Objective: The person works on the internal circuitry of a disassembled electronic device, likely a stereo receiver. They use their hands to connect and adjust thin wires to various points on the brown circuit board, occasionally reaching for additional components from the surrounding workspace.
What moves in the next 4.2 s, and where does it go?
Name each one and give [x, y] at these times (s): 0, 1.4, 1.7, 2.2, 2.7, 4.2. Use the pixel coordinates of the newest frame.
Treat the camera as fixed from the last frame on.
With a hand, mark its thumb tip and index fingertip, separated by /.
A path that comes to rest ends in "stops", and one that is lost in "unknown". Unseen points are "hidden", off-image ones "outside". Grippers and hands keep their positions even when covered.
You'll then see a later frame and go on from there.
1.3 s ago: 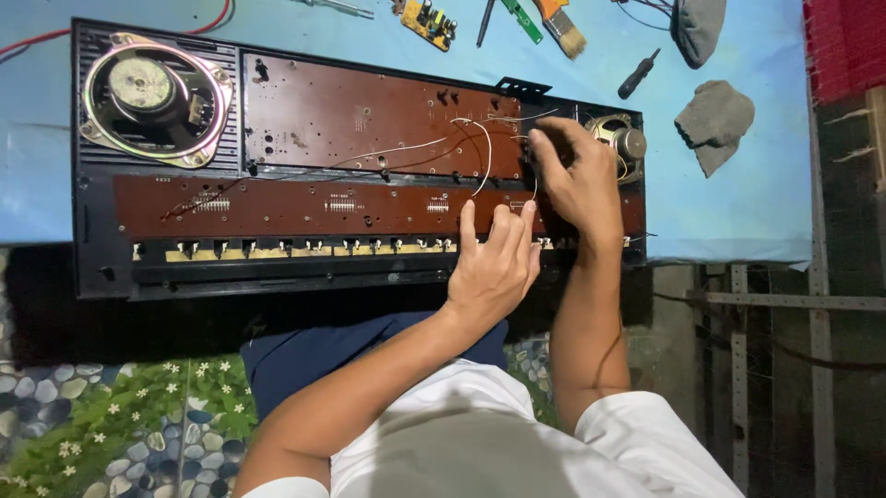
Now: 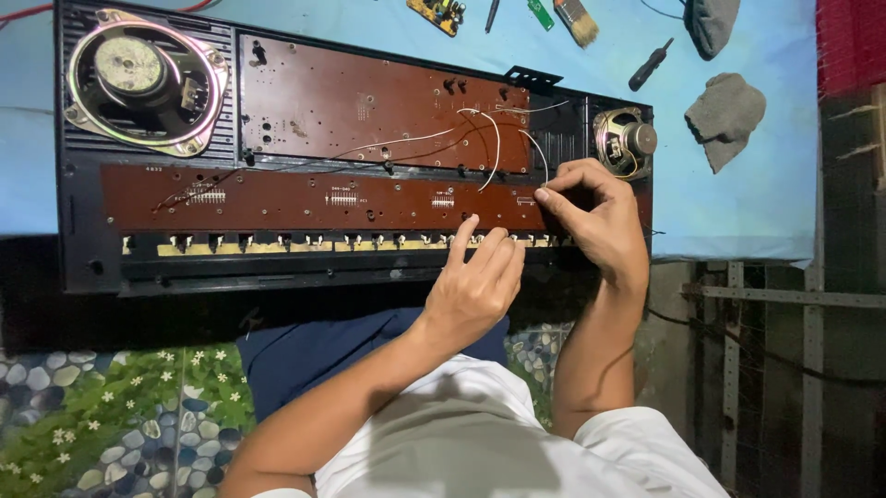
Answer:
thin curved white wire: [540, 152] [529, 144] [529, 144] [525, 140] hidden [556, 154]
left hand: [520, 258]/[520, 242] [521, 260]/[520, 241] [520, 259]/[521, 241] [520, 256]/[518, 240] [513, 315]/[523, 292] [256, 396]/[256, 392]
right hand: [538, 198]/[545, 191] [529, 133]/[530, 137] [527, 131]/[530, 139] [522, 130]/[530, 140] [507, 47]/[528, 9] outside

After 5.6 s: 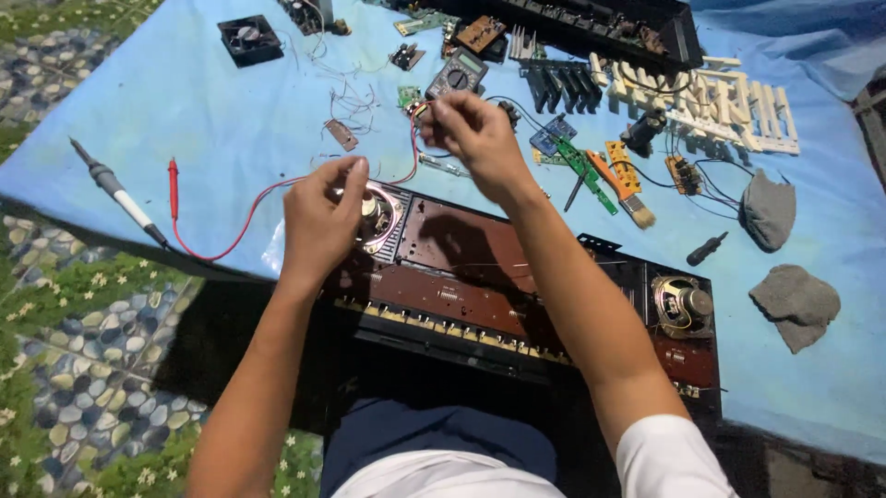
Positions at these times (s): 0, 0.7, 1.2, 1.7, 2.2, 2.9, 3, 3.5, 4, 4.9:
short white jumper wire: hidden [480, 317] [530, 402] [529, 413] [539, 414] [566, 405] [540, 413] [521, 399] [508, 403] [563, 325]
left hand: [365, 171]/[369, 169] [473, 339]/[467, 305] [526, 418]/[519, 435] [525, 437]/[527, 433] [528, 435]/[525, 436] [504, 417]/[506, 398] [514, 424]/[512, 397] [502, 411]/[506, 407] [503, 393]/[498, 438] [520, 347]/[518, 319]
right hand: [437, 110]/[430, 110] [502, 316]/[497, 311] [560, 368]/[557, 359] [530, 425]/[526, 409] [551, 406]/[560, 406] [593, 384]/[597, 382] [569, 394]/[577, 390] [537, 401]/[545, 386] [517, 413]/[519, 400] [575, 331]/[573, 334]

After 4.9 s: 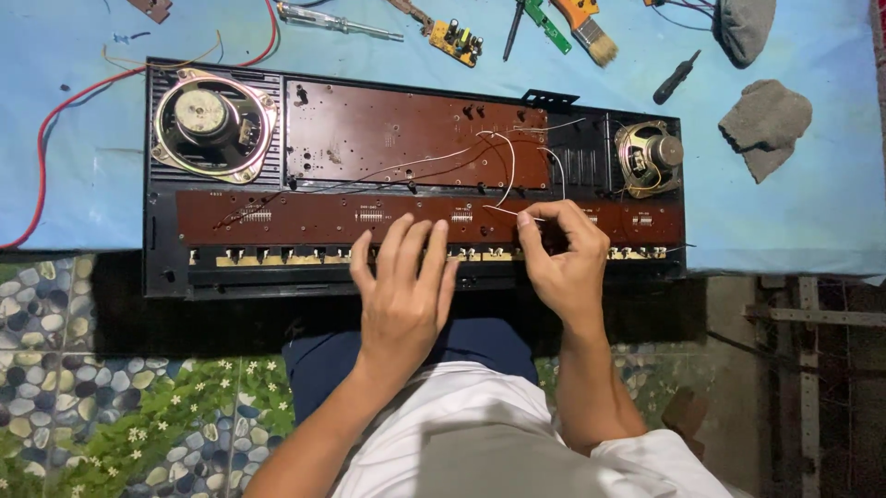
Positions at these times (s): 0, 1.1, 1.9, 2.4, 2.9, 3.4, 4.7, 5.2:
short white jumper wire: [509, 212] [510, 214] [510, 217] [508, 215] [502, 210] [513, 197] [498, 190] [499, 195]
left hand: [456, 255]/[447, 223] [477, 247]/[478, 202] stops
right hand: [525, 215]/[523, 220] [524, 215]/[524, 221] [524, 217]/[523, 223] [517, 214]/[517, 217] [509, 207]/[507, 209] [540, 191]/[533, 183] [499, 173]/[492, 163] [492, 184]/[492, 179]

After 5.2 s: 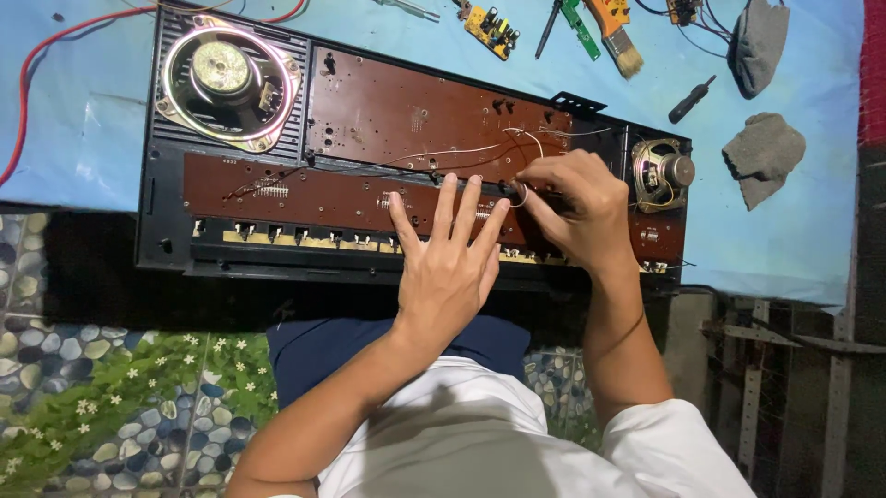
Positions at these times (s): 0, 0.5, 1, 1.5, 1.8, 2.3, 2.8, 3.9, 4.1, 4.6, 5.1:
right hand: [519, 183]/[522, 178] [531, 194]/[532, 169] [547, 176]/[547, 163] [543, 151]/[538, 143] [531, 154]/[529, 143] [528, 160]/[527, 138] [522, 157]/[527, 137] [525, 153]/[523, 136] [528, 153]/[522, 138] [519, 164]/[521, 147] [521, 158]/[533, 157]

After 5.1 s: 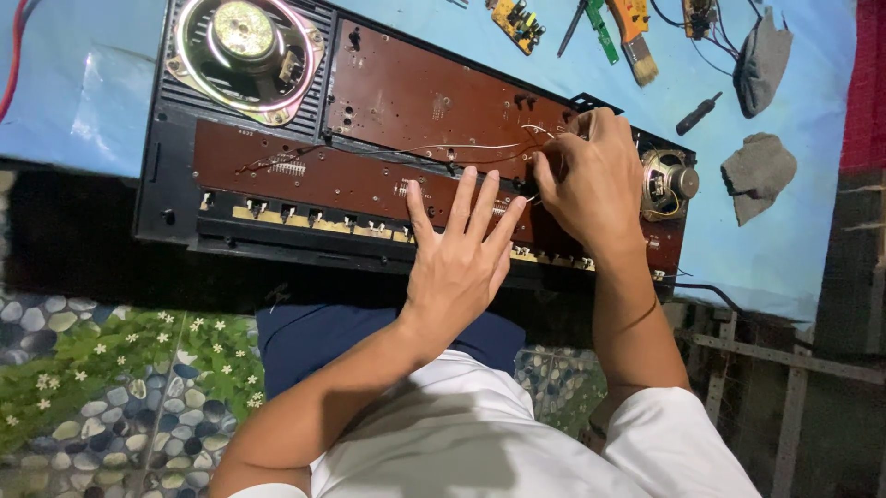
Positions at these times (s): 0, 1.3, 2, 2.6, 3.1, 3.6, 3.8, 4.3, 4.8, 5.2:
right hand: [540, 157]/[552, 157] [564, 159]/[572, 160] [546, 160]/[571, 106] [540, 146]/[563, 120] [542, 144]/[556, 127] [540, 147]/[562, 120] [541, 147]/[565, 116] [541, 143]/[577, 111] [542, 143]/[579, 107] [539, 143]/[576, 103]

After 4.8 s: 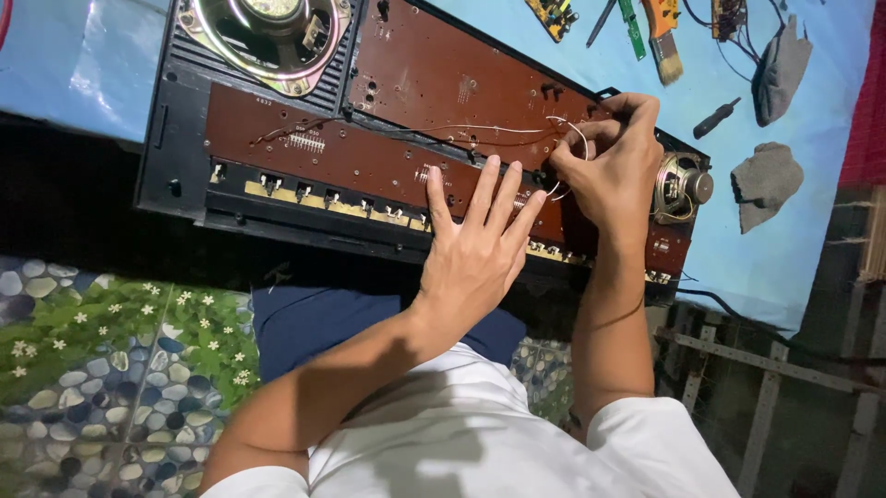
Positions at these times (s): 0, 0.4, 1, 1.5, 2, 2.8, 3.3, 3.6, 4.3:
left hand: [523, 241]/[536, 185] [523, 242]/[536, 185] [524, 243]/[536, 185] [525, 242]/[538, 186] [526, 244]/[542, 190] [525, 239]/[552, 196] stops
right hand: [568, 142]/[613, 107] [566, 141]/[610, 104] [565, 142]/[608, 100] [565, 143]/[610, 98] [567, 147]/[611, 103] [564, 151]/[606, 105] [567, 151]/[606, 108] [564, 152]/[600, 114] [567, 159]/[573, 138]

